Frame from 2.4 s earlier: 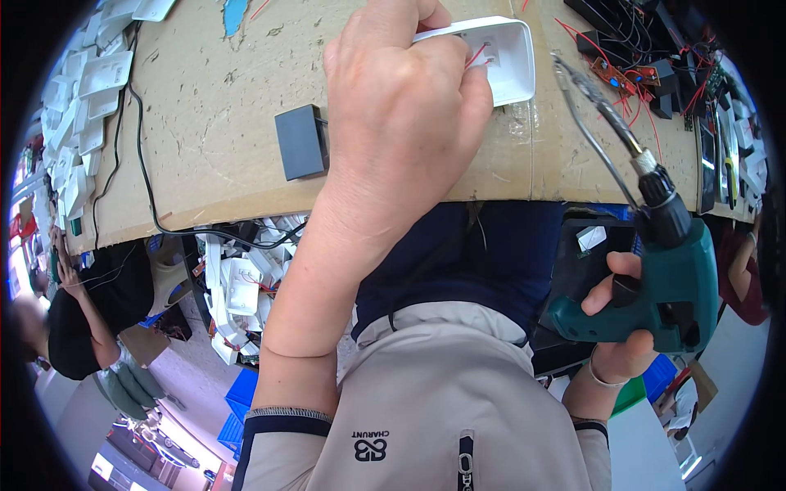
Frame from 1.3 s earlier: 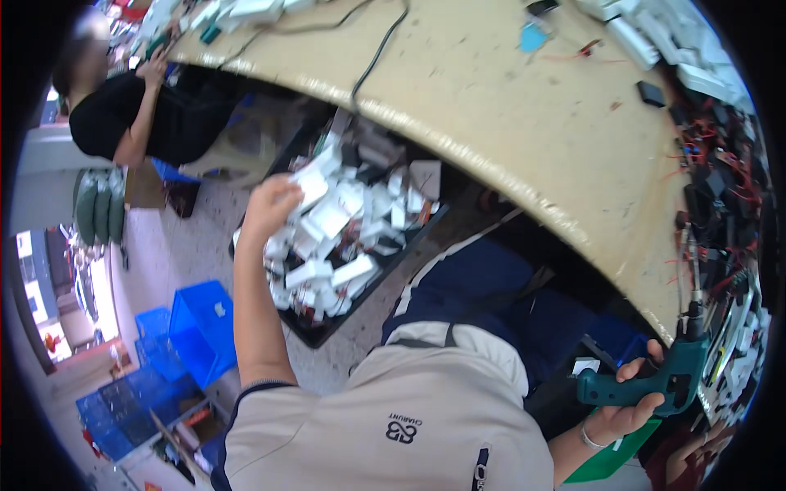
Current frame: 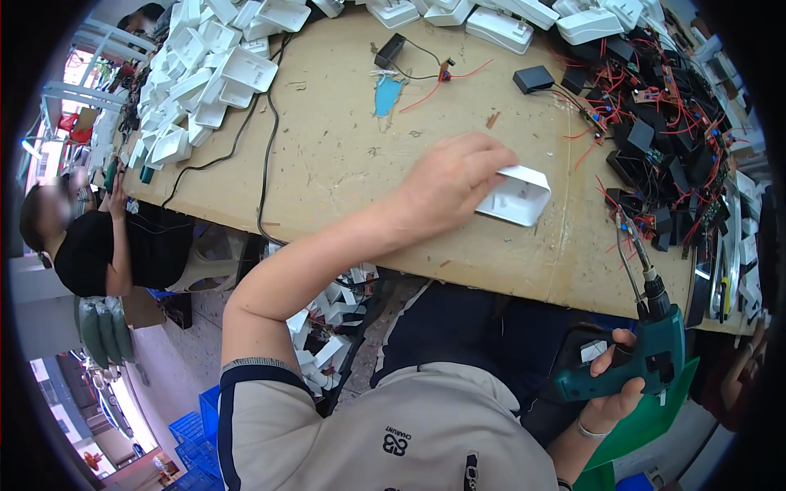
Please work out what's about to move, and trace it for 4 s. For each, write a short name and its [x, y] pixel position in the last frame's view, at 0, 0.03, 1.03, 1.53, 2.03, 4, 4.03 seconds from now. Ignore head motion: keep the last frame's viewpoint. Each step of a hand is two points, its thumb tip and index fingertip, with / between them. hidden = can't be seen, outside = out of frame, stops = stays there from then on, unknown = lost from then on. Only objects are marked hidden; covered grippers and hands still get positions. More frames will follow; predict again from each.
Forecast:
teal soldering gun: [657, 347] [658, 350] [660, 350] [612, 255] [601, 257] hidden hidden
white plastic case: [507, 194] [511, 197] [506, 194] [506, 194] [506, 194] [530, 208] [530, 208]
black battery with wired circuit board: [389, 52] [389, 52] [367, 126] [353, 182] [418, 230] [402, 230] [402, 231]
left hand: [480, 161]/[498, 141] [485, 165]/[505, 147] [415, 66]/[421, 60] [362, 121]/[377, 104] [516, 261]/[529, 255] [519, 216]/[518, 207] [520, 215]/[519, 206]
right hand: [638, 387]/[640, 325] [638, 389]/[640, 327] [644, 387]/[641, 322] [626, 291]/[591, 224] [618, 282]/[584, 223] unknown

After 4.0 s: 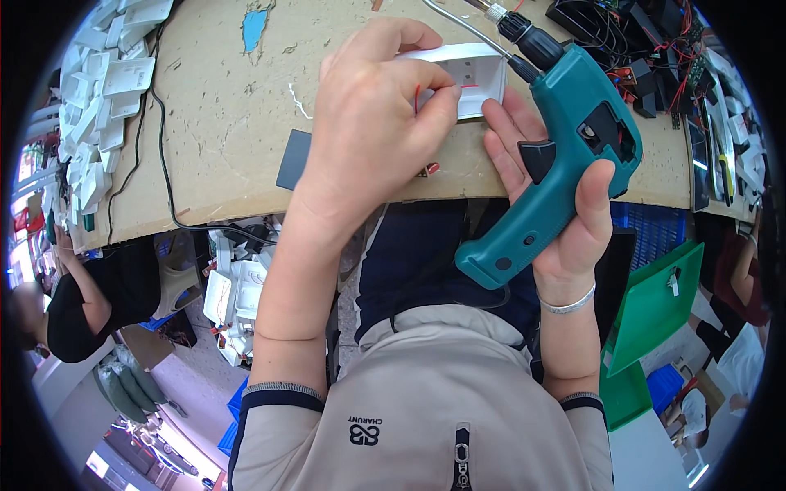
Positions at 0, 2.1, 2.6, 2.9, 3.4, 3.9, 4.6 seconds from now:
teal soldering gun: hidden [608, 237] [608, 234] [609, 235] [611, 239] [610, 240] [659, 217]

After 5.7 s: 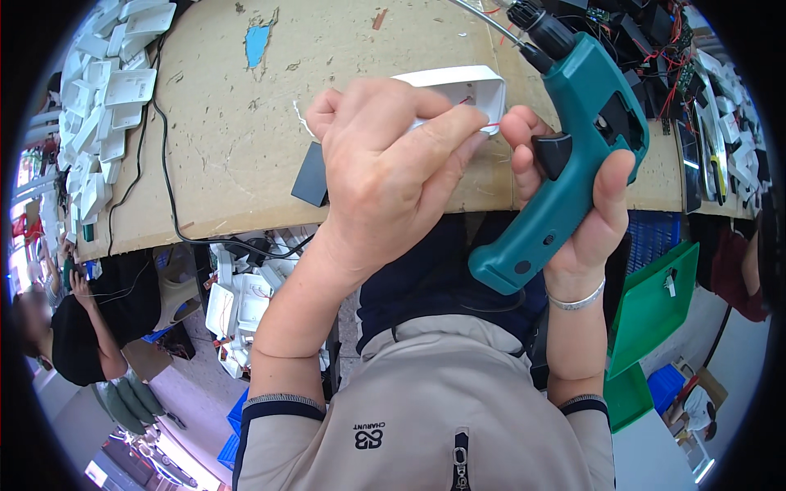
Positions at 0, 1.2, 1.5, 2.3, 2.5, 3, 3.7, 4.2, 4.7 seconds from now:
teal soldering gun: [593, 117] [639, 255] [615, 279] [608, 256] [608, 247] stops
left hand: [460, 143]/[468, 126] [442, 104]/[443, 101] [449, 105]/[444, 101] unknown
right hand: [643, 160]/[544, 92] [626, 312]/[592, 219] [591, 328]/[580, 249] [578, 308]/[577, 231] [572, 300]/[572, 229] [571, 296]/[576, 224] [559, 299]/[586, 223] [562, 304]/[581, 231] [563, 305]/[579, 231]

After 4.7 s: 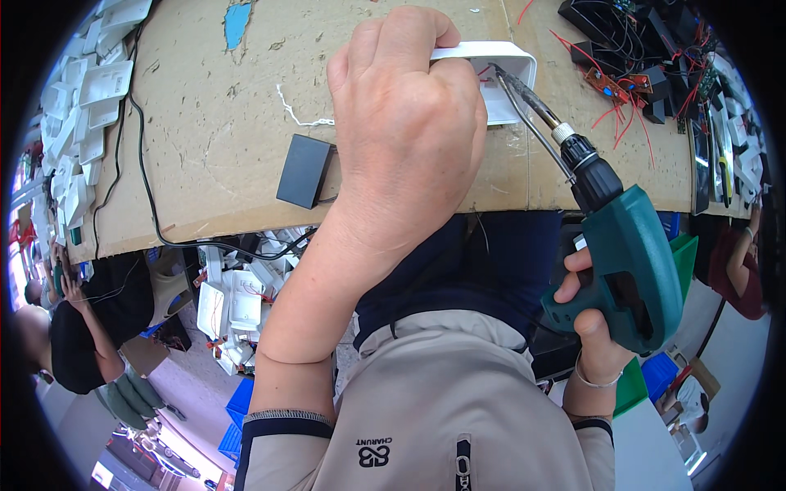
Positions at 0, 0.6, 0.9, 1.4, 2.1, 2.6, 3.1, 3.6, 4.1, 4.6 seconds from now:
teal soldering gun: [631, 259] [630, 255] [625, 266] [655, 299] [722, 284] hidden [751, 282] [723, 223] [716, 214] [708, 251]
white plastic case: hidden hidden hidden hidden [513, 94] [155, 291] [278, 257] hidden hidden hidden
black battery with wired circuit board: [305, 172] [305, 172] [305, 172] [305, 172] [322, 165] hidden hidden hidden hidden hidden
white plastic case: hidden hidden hidden hidden hidden hidden outside outside outside [417, 54]
right hand: [583, 324]/[597, 234] [579, 319]/[598, 234] [579, 327]/[594, 235] [612, 356]/[618, 254] [697, 341]/[678, 250] [748, 338]/[760, 230] [736, 329]/[735, 233] [717, 280]/[693, 202] [713, 267]/[678, 195] [701, 306]/[678, 224]

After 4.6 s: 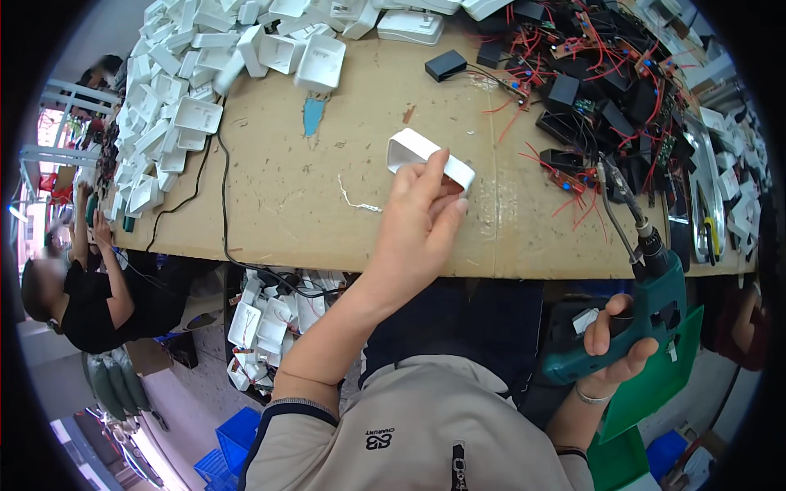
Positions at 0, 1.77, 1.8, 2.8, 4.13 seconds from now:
teal soldering gun: [657, 301] [647, 296] [646, 290] [552, 208] [554, 224]
white plastic case: [430, 166] [442, 178] stops
black battery with wired circuit board: [446, 65] [319, 68] [300, 94] [333, 225] [335, 226]
left hand: [462, 202]/[449, 161] [272, 29]/[284, 6] [289, 53]/[302, 31] [436, 237]/[441, 230] [437, 251]/[444, 245]
right hand: [652, 349]/[628, 283] [644, 340]/[598, 284] [643, 335]/[599, 276] [568, 233]/[528, 184] [499, 263]/[523, 195]

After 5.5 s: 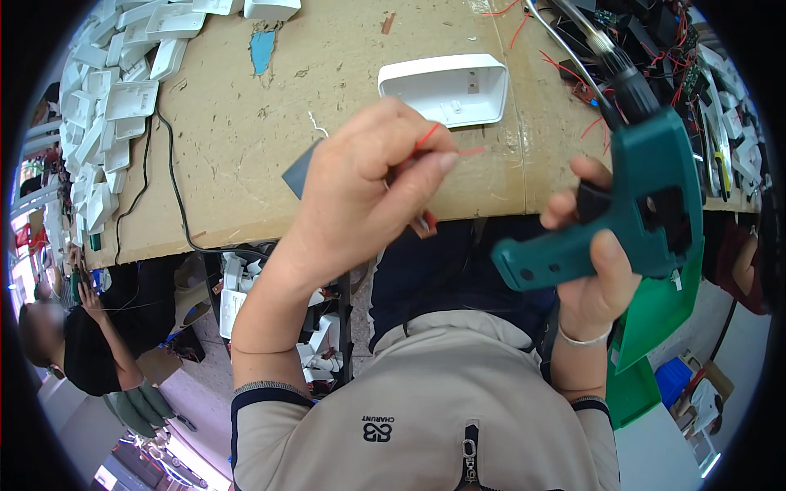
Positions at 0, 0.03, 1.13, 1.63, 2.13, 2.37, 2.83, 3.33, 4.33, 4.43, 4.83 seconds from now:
teal soldering gun: [651, 190] [656, 201] [615, 274] [617, 257] [613, 234] [610, 231] [611, 230] [611, 232] [610, 232] [611, 232] [618, 248]
white plastic case: [443, 92] [443, 92] [461, 91] stops
black battery with wired circuit board: [302, 171] [308, 175] [319, 173] stops
left hand: [444, 168]/[442, 163] [446, 174]/[443, 170] [483, 78]/[477, 73] [478, 75]/[468, 74] [475, 74]/[470, 73] [474, 74]/[467, 73] [454, 92]/[452, 89] [456, 90]/[451, 86] [474, 72]/[468, 71] stops
right hand: [598, 227]/[607, 147] [605, 236]/[610, 153] [579, 316]/[579, 251] [581, 303]/[583, 238] [575, 277]/[582, 217] [570, 274]/[580, 215] [568, 274]/[580, 218] [565, 277]/[578, 227] [566, 281]/[582, 216] [569, 281]/[584, 216] [578, 297]/[591, 227]

